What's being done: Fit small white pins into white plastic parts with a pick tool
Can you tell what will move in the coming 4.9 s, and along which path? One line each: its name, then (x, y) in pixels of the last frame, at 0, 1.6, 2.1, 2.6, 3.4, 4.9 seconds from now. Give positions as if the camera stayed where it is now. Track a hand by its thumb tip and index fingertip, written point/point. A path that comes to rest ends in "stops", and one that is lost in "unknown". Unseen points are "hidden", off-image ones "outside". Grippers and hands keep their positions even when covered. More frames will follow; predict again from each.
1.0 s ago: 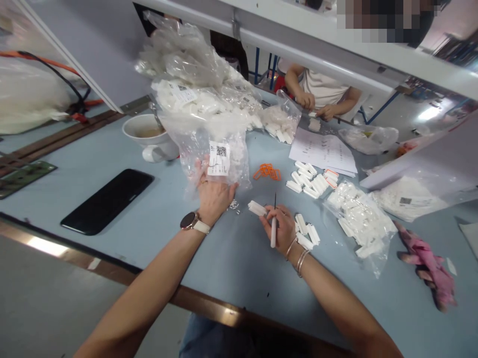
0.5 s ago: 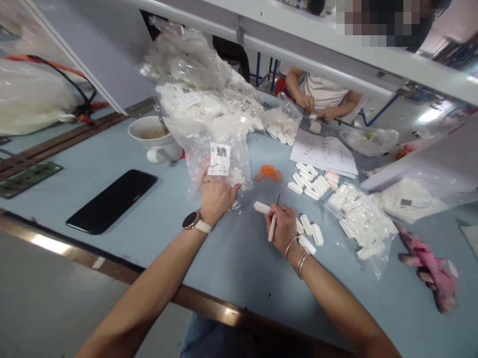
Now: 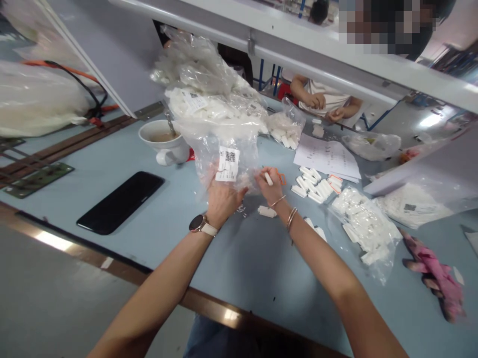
clear plastic bag of pins with QR label: (226, 159) (207, 163) (215, 167) (219, 160) (251, 164) (252, 164)
white-handled pick tool: (267, 177) (275, 182) (278, 181) (282, 178) (294, 179) (287, 180)
left hand: (247, 187)/(234, 165) (242, 190)/(251, 183) (244, 191)/(251, 182) (243, 190)/(245, 182) (237, 182)/(236, 187) (234, 179)/(232, 169)
right hand: (255, 174)/(262, 175) (259, 176)/(266, 179) (262, 172)/(268, 175) (266, 170)/(276, 171) (276, 170)/(281, 166) (271, 171)/(270, 172)

